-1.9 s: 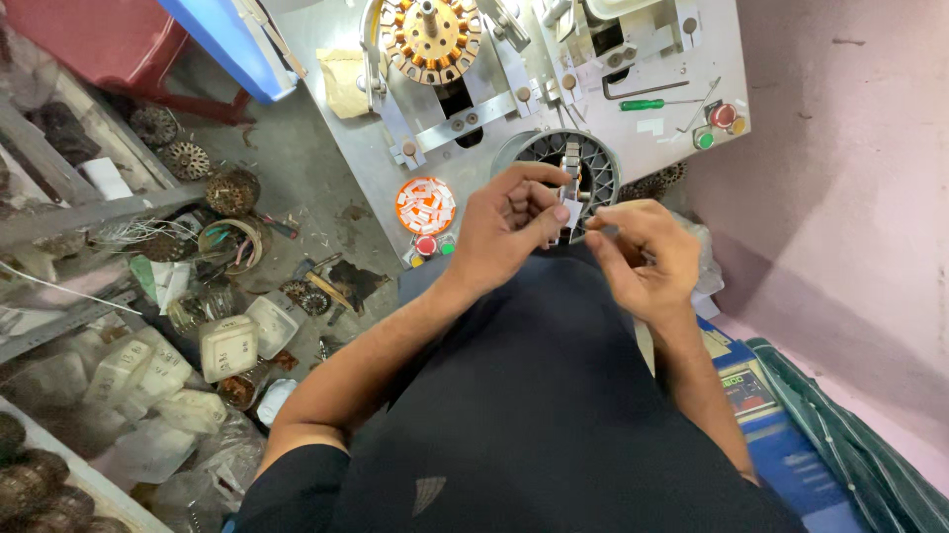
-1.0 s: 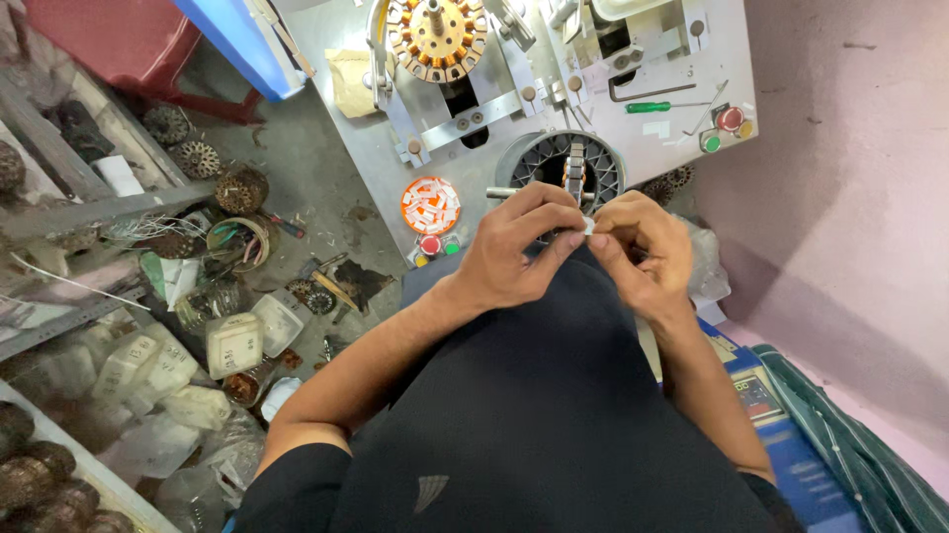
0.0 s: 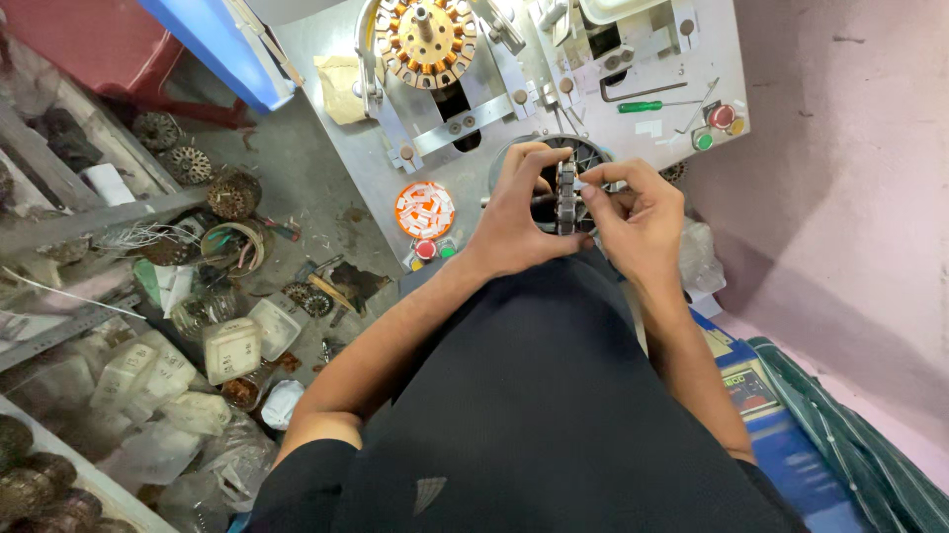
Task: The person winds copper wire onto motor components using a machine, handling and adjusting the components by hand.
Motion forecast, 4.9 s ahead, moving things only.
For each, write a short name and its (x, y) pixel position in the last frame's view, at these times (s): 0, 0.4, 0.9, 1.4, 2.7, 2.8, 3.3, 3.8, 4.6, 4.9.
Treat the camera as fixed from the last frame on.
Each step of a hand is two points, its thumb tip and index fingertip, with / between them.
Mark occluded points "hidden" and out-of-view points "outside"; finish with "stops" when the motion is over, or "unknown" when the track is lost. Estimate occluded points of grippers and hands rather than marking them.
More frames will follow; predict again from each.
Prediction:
small white insulation paper: hidden hidden hidden hidden (601, 220) (598, 220) (578, 225) (583, 177) (581, 191) (580, 192)
left hand: (586, 240)/(566, 150) (593, 254)/(567, 155) (558, 197)/(557, 182) (559, 188)/(559, 176) (589, 227)/(589, 216) (585, 223)/(586, 214) (567, 234)/(567, 226) (588, 252)/(578, 140) (560, 202)/(552, 180) (562, 194)/(563, 186)
right hand: (588, 189)/(589, 180) (588, 195)/(587, 184) (587, 191)/(591, 181) (580, 192)/(583, 186) (614, 219)/(618, 211) (609, 225)/(614, 215) (590, 227)/(594, 206) (593, 183)/(593, 168) (590, 198)/(593, 182) (591, 196)/(591, 188)

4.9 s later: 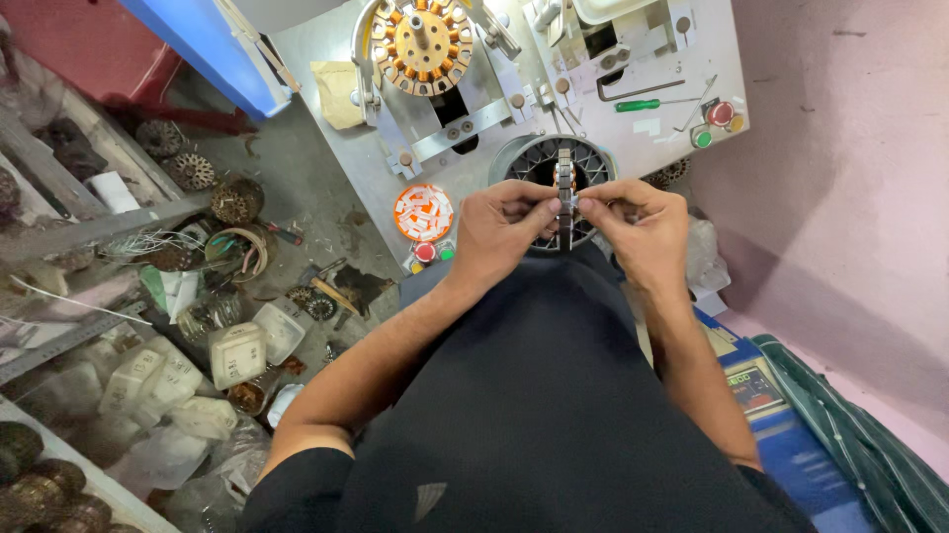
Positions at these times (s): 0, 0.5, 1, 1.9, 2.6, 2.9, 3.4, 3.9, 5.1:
small white insulation paper: hidden hidden hidden (575, 230) (572, 230) (576, 185) (568, 206) (567, 208) hidden
left hand: (554, 205)/(556, 197) (551, 205)/(554, 199) (577, 249)/(585, 224) (560, 231)/(571, 213) (558, 239)/(565, 231) (586, 249)/(551, 138) (578, 264)/(568, 157) (551, 211)/(550, 197) (598, 282)/(605, 264)
right hand: (584, 206)/(584, 198) (577, 208)/(576, 201) (666, 184)/(603, 172) (579, 240)/(585, 233) (580, 237)/(584, 211) (588, 194)/(590, 176) (576, 204)/(579, 194) (576, 207)/(578, 198) (655, 194)/(589, 199)

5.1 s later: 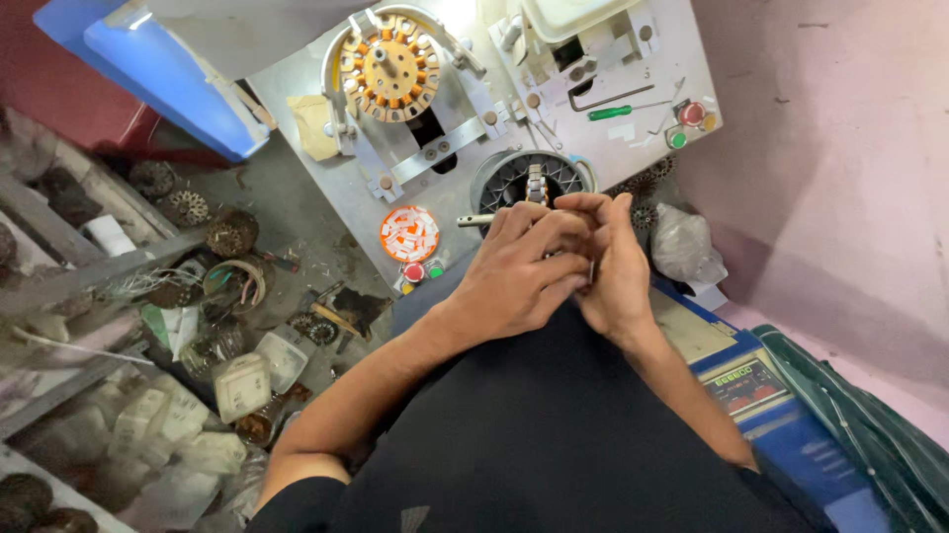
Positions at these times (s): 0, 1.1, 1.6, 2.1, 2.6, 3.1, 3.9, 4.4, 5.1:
copper-wound stator with steel shaft: (537, 195) (537, 195) (537, 195) (541, 204) (547, 213) (554, 211) (557, 210) (555, 194) (555, 194)
small white insulation paper: (592, 271) (570, 257) (580, 231) (565, 185) (557, 201) (561, 206) hidden hidden hidden
small white insulation paper: hidden hidden hidden hidden hidden hidden (619, 235) (598, 248) (579, 239)
left hand: (580, 287)/(584, 269) (568, 263)/(561, 246) (571, 243)/(579, 227) (578, 258)/(536, 142) (573, 257)/(553, 160) (546, 219)/(544, 203) (546, 217)/(544, 203) (579, 251)/(604, 227) (572, 238)/(572, 229)
right hand: (631, 196)/(567, 205) (575, 268)/(575, 257) (587, 237)/(588, 228) (579, 190)/(577, 174) (567, 208)/(563, 193) (573, 207)/(571, 198) (608, 173)/(585, 172) (639, 180)/(587, 203) (584, 247)/(587, 235)

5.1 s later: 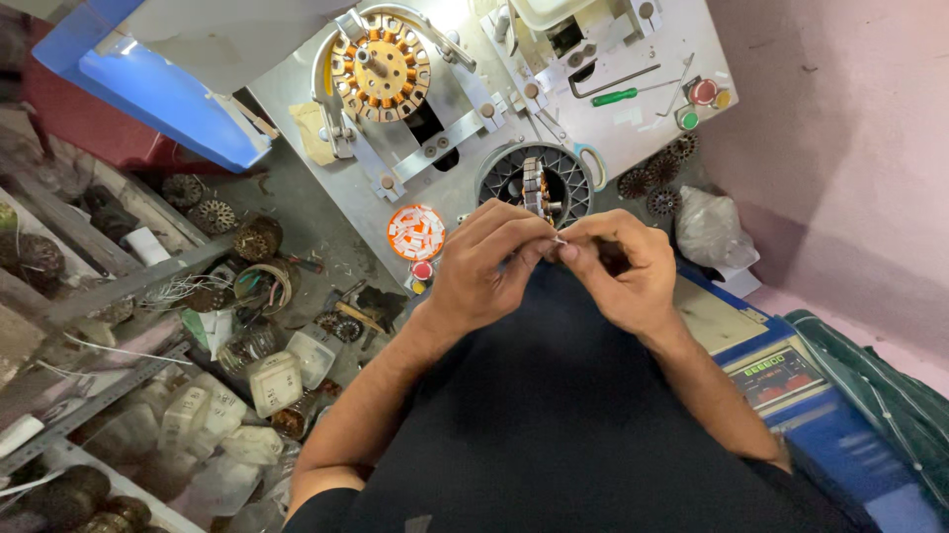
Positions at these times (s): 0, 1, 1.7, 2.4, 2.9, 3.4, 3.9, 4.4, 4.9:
copper-wound stator with steel shaft: (534, 197) (536, 215) (541, 209) (538, 211) (541, 214) (538, 212) (534, 212) (510, 193) (510, 193)
small white insulation paper: (559, 240) (542, 201) (551, 203) (545, 214) (553, 211) hidden hidden hidden hidden
left hand: (549, 240)/(546, 231) (568, 258)/(534, 163) (531, 215)/(533, 203) (536, 212)/(538, 208) (536, 209)/(538, 207) (530, 208)/(536, 204) (530, 214)/(533, 208) (559, 250)/(558, 226) (557, 226)/(558, 204)
right hand: (568, 247)/(571, 234) (554, 203)/(557, 192) (562, 208)/(563, 193) (555, 211)/(553, 203) (563, 213)/(567, 196) (562, 207)/(562, 199) (560, 209)/(560, 204) (624, 170)/(571, 145) (570, 238)/(572, 234)

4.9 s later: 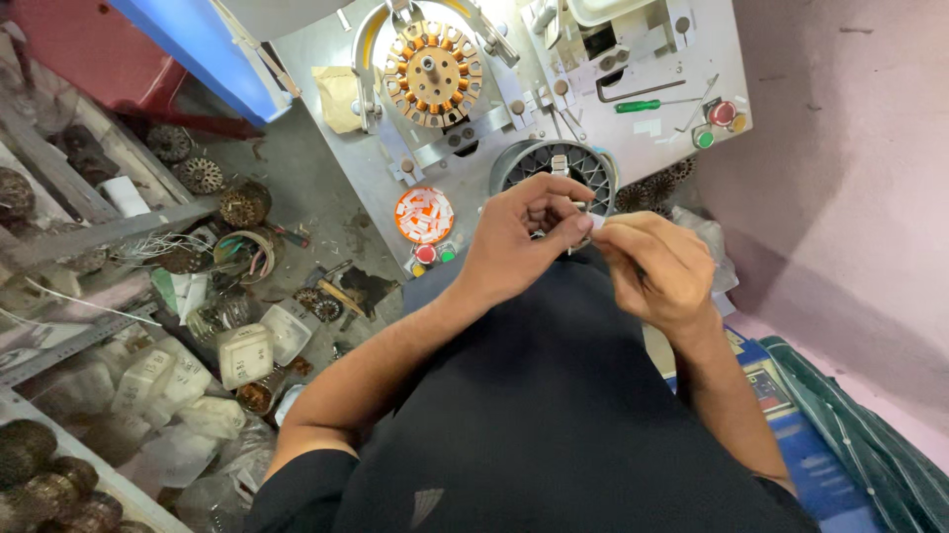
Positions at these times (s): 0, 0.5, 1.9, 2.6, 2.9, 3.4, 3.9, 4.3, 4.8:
copper-wound stator with steel shaft: (560, 178) (560, 178) (564, 206) stops
small white insulation paper: (595, 222) (590, 230) (572, 211) hidden hidden hidden hidden hidden hidden
left hand: (588, 221)/(590, 199) (585, 235)/(580, 224) (568, 238)/(565, 173) (551, 204)/(554, 203) (548, 215)/(554, 200) (392, 142)/(390, 127) outside/(382, 1) (473, 109)/(459, 91) (641, 170)/(639, 153)
right hand: (599, 233)/(605, 228) (598, 236)/(605, 233) (579, 209)/(583, 198) (577, 212)/(578, 206) (589, 216)/(589, 197) (713, 192)/(715, 180) (681, 215)/(681, 203) (665, 139)/(667, 127) (649, 131)/(658, 122)

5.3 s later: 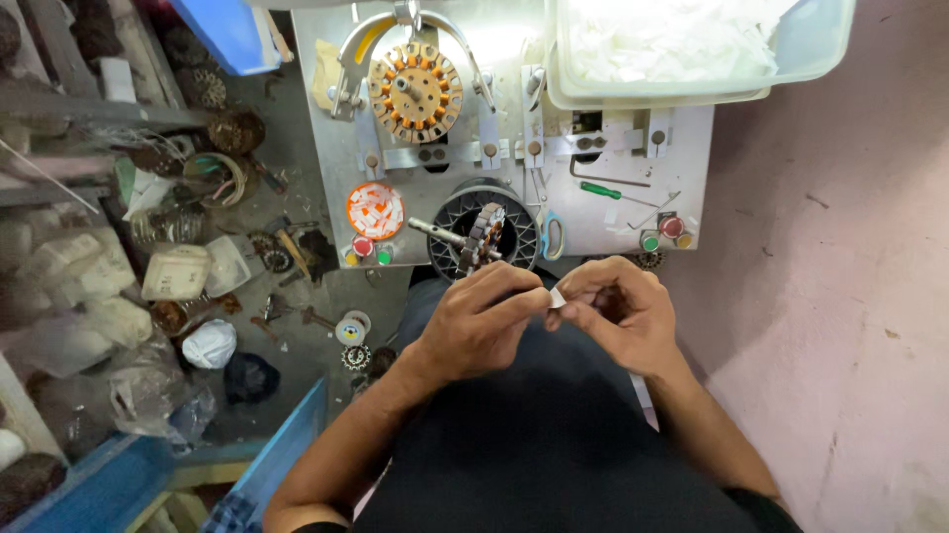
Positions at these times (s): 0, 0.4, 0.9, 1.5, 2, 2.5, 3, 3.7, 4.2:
copper-wound stator with steel shaft: (479, 241) (479, 241) (479, 241) (479, 241) (479, 241) (479, 241) (479, 241) (443, 244) (447, 244)
small white insulation paper: (556, 298) (533, 317) hidden hidden hidden hidden hidden hidden hidden
small white insulation paper: (611, 218) (611, 218) (611, 218) (593, 232) (489, 252) (403, 268) (387, 260) hidden hidden
left hand: (536, 309)/(547, 296) (524, 327)/(524, 315) (483, 301)/(476, 279) (399, 252)/(399, 239) (410, 263)/(412, 233) (377, 263)/(375, 253) (368, 264)/(361, 255) (403, 284)/(410, 197) (402, 291)/(412, 204)
right hand: (568, 307)/(572, 289) (537, 328)/(543, 318) (605, 231)/(614, 230) (583, 224)/(596, 227) (494, 264)/(514, 263) (411, 284)/(414, 274) (391, 266)/(390, 252) (414, 243)/(411, 229) (428, 242)/(435, 233)

